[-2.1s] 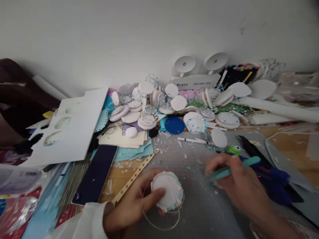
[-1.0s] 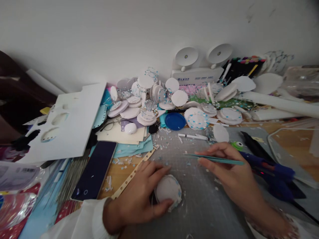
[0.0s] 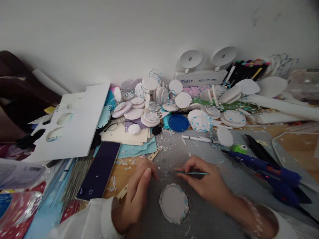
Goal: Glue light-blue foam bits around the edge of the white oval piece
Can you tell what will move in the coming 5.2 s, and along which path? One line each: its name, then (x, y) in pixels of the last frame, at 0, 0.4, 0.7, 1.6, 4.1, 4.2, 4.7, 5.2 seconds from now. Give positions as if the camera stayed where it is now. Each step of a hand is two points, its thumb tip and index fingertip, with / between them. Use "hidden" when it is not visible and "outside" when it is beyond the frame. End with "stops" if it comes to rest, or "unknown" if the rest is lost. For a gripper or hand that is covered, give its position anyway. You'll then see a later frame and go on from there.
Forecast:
teal tweezers: (192, 173) (195, 175) (194, 175) (199, 180) (158, 204) (158, 203) (158, 204) (161, 201)
blue hot glue gun: (265, 172) (265, 172) (265, 172) (265, 172) (287, 168) (298, 160) (213, 160) (204, 162)
tiny light-blue foam bit: hidden hidden hidden (167, 178) (164, 168) (165, 168) (167, 170) (170, 174)
left hand: (147, 169)/(155, 184) (148, 167)/(157, 175) (150, 167)/(159, 171) (164, 182)/(168, 182) (169, 180)/(157, 193) (169, 181)/(157, 193) (171, 181)/(155, 194) (170, 187)/(157, 198)
right hand: (178, 172)/(187, 175) (180, 172)/(189, 178) (179, 173)/(188, 176) (186, 179)/(199, 181) (285, 175)/(288, 180) (286, 169)/(286, 169) (208, 168)/(217, 169) (206, 175)/(213, 176)

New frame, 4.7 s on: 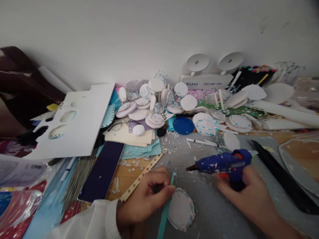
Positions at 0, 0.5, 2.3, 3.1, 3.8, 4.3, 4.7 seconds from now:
white oval piece with wire loop: (180, 209) (180, 209) (180, 209) (180, 209) (180, 209) (183, 200) (184, 195)
teal tweezers: (166, 209) (168, 206) (169, 218) (169, 221) (201, 199) (232, 166) (231, 167)
blue hot glue gun: (224, 165) (219, 171) (290, 192) stops
tiny light-blue foam bit: (174, 174) (177, 178) (173, 180) (172, 178) (180, 168) (201, 167) (199, 171)
left hand: (179, 185)/(162, 199) (177, 192)/(164, 202) (182, 195)/(167, 208) (177, 194)/(172, 211) (173, 187)/(173, 189) (179, 235)/(180, 186) (181, 214)/(183, 179)
right hand: (215, 173)/(224, 175) (213, 180)/(220, 182) (283, 196)/(287, 206) unknown

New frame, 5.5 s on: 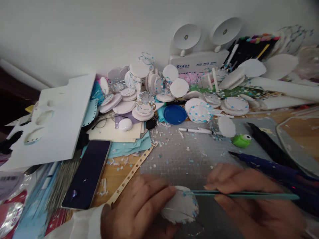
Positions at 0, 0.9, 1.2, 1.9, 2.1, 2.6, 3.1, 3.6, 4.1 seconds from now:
white oval piece with wire loop: (180, 204) (178, 209) (178, 211) (181, 217) (181, 217) (183, 218) (184, 220) (179, 200) (175, 195)
teal tweezers: (242, 195) (244, 200) (243, 197) (215, 180) (214, 179) (208, 177) (207, 178) (245, 154) (211, 155)
left hand: (173, 221)/(172, 188) (175, 231)/(174, 194) (173, 237)/(172, 194) (173, 236)/(175, 203) outside/(175, 204) (167, 231)/(176, 204) (164, 234)/(176, 201) outside/(176, 181) (180, 234)/(177, 178)
right hand: (217, 192)/(218, 194) (213, 195)/(216, 200) (215, 193)/(218, 195) (206, 178)/(207, 178) (205, 178)/(207, 179) (200, 174)/(201, 177) (202, 173)/(203, 177) (221, 150)/(227, 150) (202, 152)/(203, 157)

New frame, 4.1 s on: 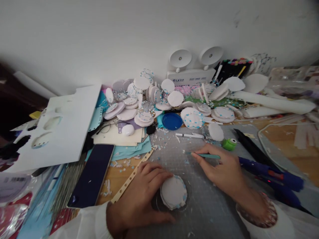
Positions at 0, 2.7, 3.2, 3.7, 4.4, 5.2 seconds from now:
teal tweezers: (203, 155) (165, 208) (155, 216) (158, 215) (161, 210) (163, 212)
blue hot glue gun: (270, 175) (270, 175) (270, 175) (297, 183) (198, 160) (207, 171)
tiny pale foam bit: (184, 151) (162, 181) (160, 176) (163, 178) (165, 182) (168, 190)
left hand: (178, 227)/(175, 176) (169, 214)/(164, 220) (164, 198)/(148, 206) (163, 200)/(150, 207) (163, 207)/(146, 210) (164, 215)/(148, 216)
right hand: (196, 153)/(197, 157) (167, 224)/(157, 227) unknown

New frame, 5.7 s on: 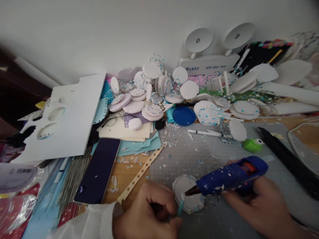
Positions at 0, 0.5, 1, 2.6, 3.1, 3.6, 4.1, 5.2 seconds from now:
white oval piece with wire loop: (189, 194) (189, 194) (189, 194) (189, 194) (189, 194) (187, 188) (198, 200) (201, 206)
teal tweezers: (177, 220) (177, 220) (177, 218) outside (288, 191) (251, 159) (250, 177) (247, 176)
blue hot glue gun: (231, 177) (232, 178) (231, 178) (314, 187) stops
tiny pale foam bit: (183, 196) (183, 194) (182, 193) (220, 204) (211, 179) (205, 163) (201, 185) hidden
left hand: (177, 224)/(159, 221) (179, 223)/(159, 220) (179, 220)/(158, 217) outside outside/(187, 171) (185, 207)/(186, 175) (185, 218)/(191, 188) (188, 228)/(193, 200)

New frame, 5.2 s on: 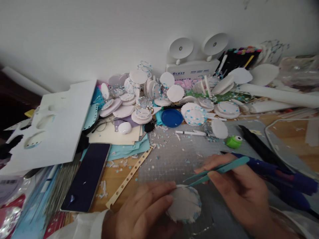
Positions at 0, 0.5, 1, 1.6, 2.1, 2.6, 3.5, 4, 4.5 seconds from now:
white oval piece with wire loop: (183, 204) (184, 205) (183, 206) (183, 206) (184, 210) (185, 215) (179, 205) (182, 217) (180, 220)
teal tweezers: (217, 171) (214, 170) (217, 169) (222, 173) (207, 170) (200, 169) (216, 151) (216, 152) (198, 160)
left hand: (173, 228)/(172, 197) (173, 223)/(173, 193) (174, 225)/(173, 192) (173, 228)/(171, 192) (174, 236)/(172, 199) outside/(170, 201) (180, 236)/(176, 184) outside/(179, 186) (134, 187)/(129, 214)
right hand: (210, 169)/(205, 171) (205, 168)/(205, 172) (209, 168)/(207, 172) (214, 173)/(208, 175) (199, 165)/(200, 172) (197, 163)/(196, 169) (210, 149)/(207, 149) (203, 152)/(205, 150) (189, 160)/(191, 162)

